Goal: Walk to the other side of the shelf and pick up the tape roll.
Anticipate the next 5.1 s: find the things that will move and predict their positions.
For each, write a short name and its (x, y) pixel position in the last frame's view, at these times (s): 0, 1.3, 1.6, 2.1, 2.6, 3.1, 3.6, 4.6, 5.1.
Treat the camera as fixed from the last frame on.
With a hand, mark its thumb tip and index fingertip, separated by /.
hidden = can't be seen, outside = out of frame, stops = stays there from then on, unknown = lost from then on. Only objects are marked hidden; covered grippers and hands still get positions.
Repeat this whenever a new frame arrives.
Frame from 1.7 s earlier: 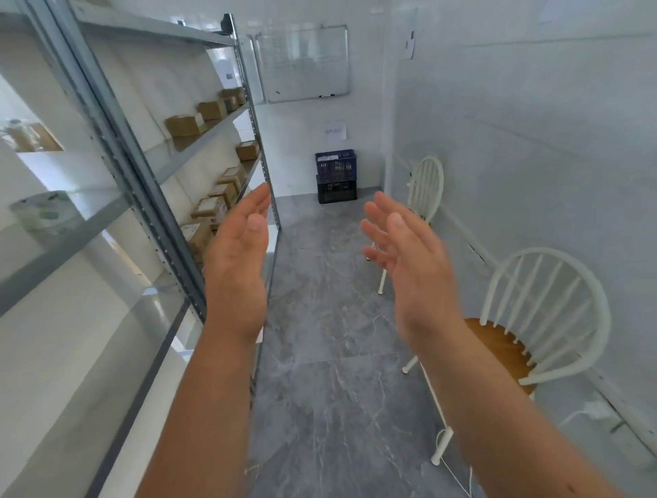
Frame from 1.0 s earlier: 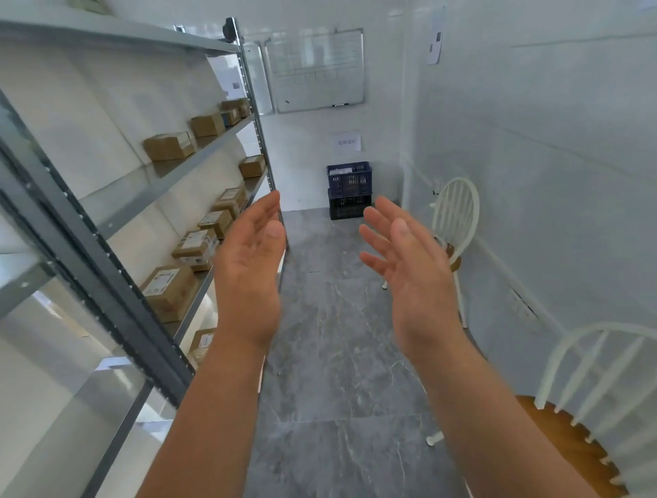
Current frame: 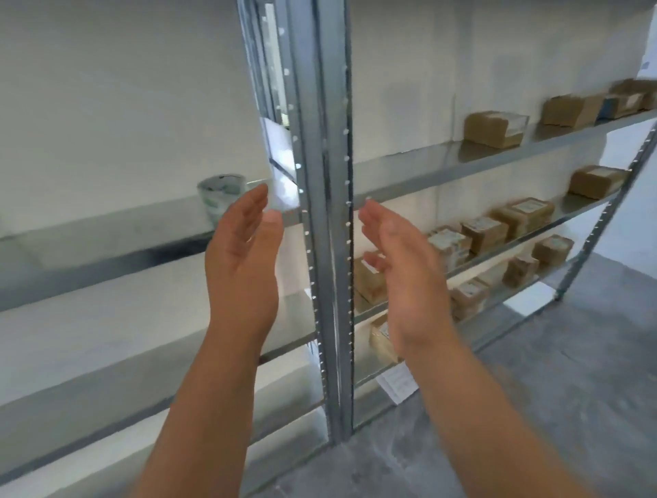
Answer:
clear packing tape roll with printed core: (222, 194) hidden hidden (226, 176) (224, 195) (86, 272) outside hidden hidden
left hand: (268, 214)/(266, 189) (246, 181)/(240, 187) (244, 182)/(239, 184) (225, 158)/(226, 174) (214, 170)/(224, 182) outside/(72, 252) unknown
right hand: (382, 221)/(365, 201) (305, 149)/(273, 147) (309, 154)/(279, 154) (301, 149)/(276, 152) (257, 145)/(215, 170) (125, 194)/(61, 241) outside unknown

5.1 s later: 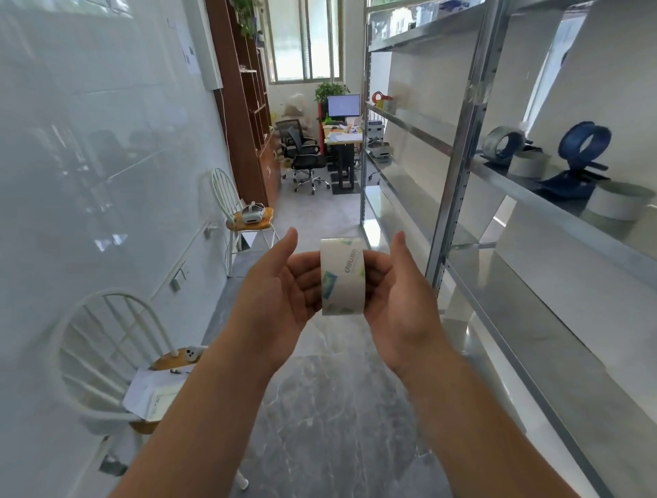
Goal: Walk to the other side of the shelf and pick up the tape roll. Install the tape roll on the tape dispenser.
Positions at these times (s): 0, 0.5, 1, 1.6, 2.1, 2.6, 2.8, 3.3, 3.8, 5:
clear packing tape roll with printed core: (343, 276) (288, 201) (311, 153) (419, 146) (501, 154) (561, 155) (587, 157) (593, 144) (575, 139) (532, 120)
blue tape dispenser: (579, 164) (579, 164) (579, 164) (579, 164) (579, 164) (579, 164) (579, 164) (574, 170) (563, 182) (576, 104)
left hand: (296, 237)/(343, 260) (251, 169)/(290, 192) (282, 126)/(315, 148) (400, 112)/(425, 139) (488, 118)/(506, 144) (534, 128)/(541, 143) (543, 124)/(540, 126) (579, 115)/(580, 125) (570, 116)/(566, 146) (524, 123)/(539, 127)
right hand: (399, 239)/(346, 256) (323, 175)/(291, 190) (340, 132)/(314, 144) (455, 129)/(432, 136) (514, 149)/(515, 146) (579, 148)/(574, 148) (603, 146)/(608, 147) (606, 120)/(623, 134) (594, 132)/(584, 134) (542, 111)/(568, 95)

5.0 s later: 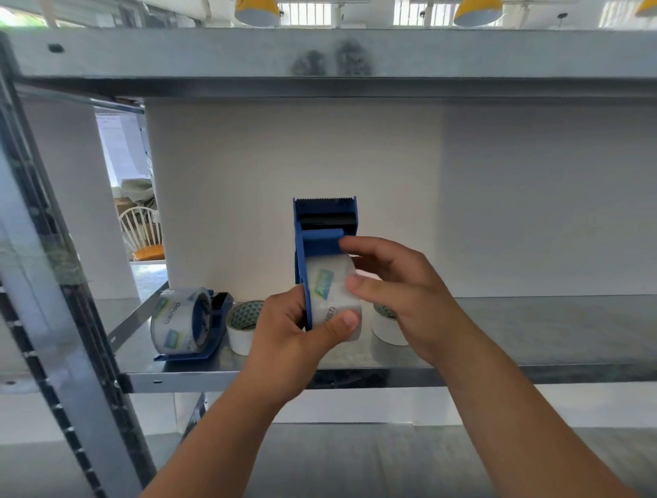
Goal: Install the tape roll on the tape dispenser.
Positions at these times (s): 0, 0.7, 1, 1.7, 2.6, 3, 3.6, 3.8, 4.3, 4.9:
clear packing tape roll with printed core: (334, 295) (333, 307) (340, 309) (355, 334) (326, 325) (282, 282) (280, 271) (291, 266) (314, 272) (322, 305)
blue tape dispenser: (321, 244) (320, 256) (325, 256) (349, 284) (354, 302) (342, 279) (329, 291) (330, 296) (324, 315) (321, 327)
left hand: (353, 312)/(352, 301) (351, 314)/(352, 306) (361, 327)/(359, 311) (376, 363)/(378, 328) (325, 370)/(349, 308) (287, 320)/(316, 262) (284, 295)/(308, 247) (297, 285)/(315, 246) (308, 252)/(329, 258) (326, 302)/(336, 298)
right hand: (351, 279)/(341, 241) (341, 276)/(336, 271) (351, 253)/(349, 271) (365, 216)/(365, 239) (369, 229)/(373, 237) (354, 271)/(337, 273) (352, 295)/(334, 294) (345, 306)/(332, 305) (332, 335)/(326, 321) (350, 341)/(348, 323)

